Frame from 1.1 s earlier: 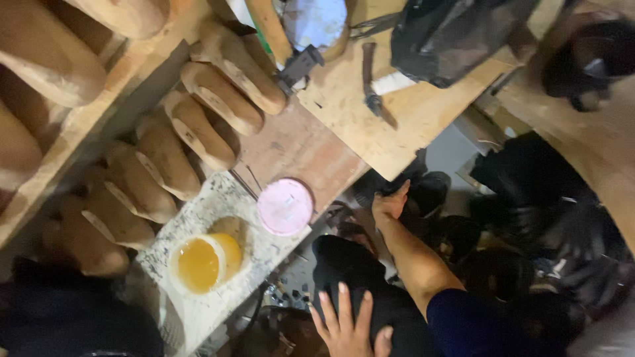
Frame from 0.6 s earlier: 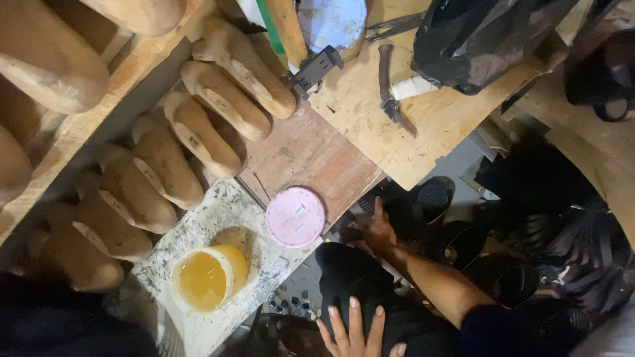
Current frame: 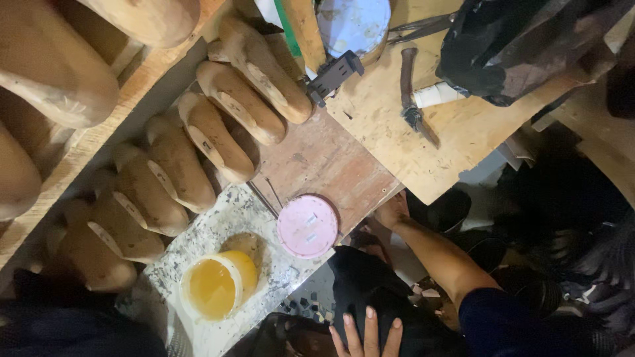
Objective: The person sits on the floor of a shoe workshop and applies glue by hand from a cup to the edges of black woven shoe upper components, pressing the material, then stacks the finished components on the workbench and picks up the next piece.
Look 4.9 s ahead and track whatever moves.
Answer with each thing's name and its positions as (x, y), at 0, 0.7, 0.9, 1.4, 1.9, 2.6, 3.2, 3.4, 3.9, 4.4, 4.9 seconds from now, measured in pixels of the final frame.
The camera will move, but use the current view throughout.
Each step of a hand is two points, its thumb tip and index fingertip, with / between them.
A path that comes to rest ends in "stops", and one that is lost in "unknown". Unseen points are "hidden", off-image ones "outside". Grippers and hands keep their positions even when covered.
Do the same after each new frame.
black woven shoe upper: (409, 203) (416, 222) (421, 223) (417, 224) (424, 215) (395, 171) hidden hidden hidden hidden hidden
black woven shoe upper: hidden hidden hidden hidden hidden (112, 340) outside outside outside outside outside
left hand: (399, 327)/(397, 316) (407, 345)/(397, 322) (402, 339)/(398, 325) (406, 341)/(400, 323) (398, 333)/(388, 318) outside/(173, 355) outside outside outside outside outside
right hand: (369, 206)/(364, 186) (385, 191)/(401, 173) (415, 178)/(428, 169) (403, 154)/(415, 151) (412, 193)/(426, 179) (453, 202)/(458, 177) (384, 269)/(367, 236) (293, 302)/(275, 283) (241, 266)/(234, 240) outside outside

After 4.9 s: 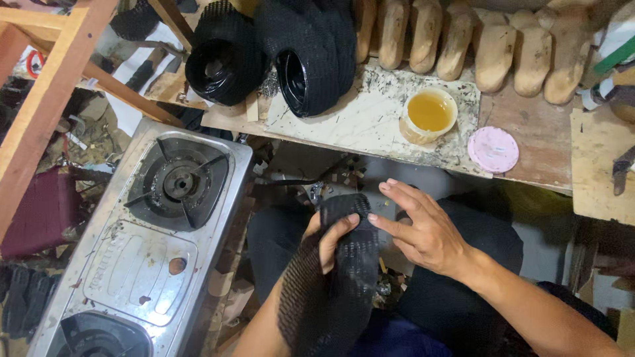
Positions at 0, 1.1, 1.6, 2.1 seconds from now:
black woven shoe upper: (332, 278) (293, 260) (304, 261) (324, 267)
left hand: (355, 217)/(363, 215) (283, 205)/(291, 196) (327, 200)/(344, 205) (337, 202)/(341, 202)
right hand: (397, 238)/(372, 220) (414, 144)/(424, 114) (381, 217)/(374, 195) (386, 228)/(362, 217)

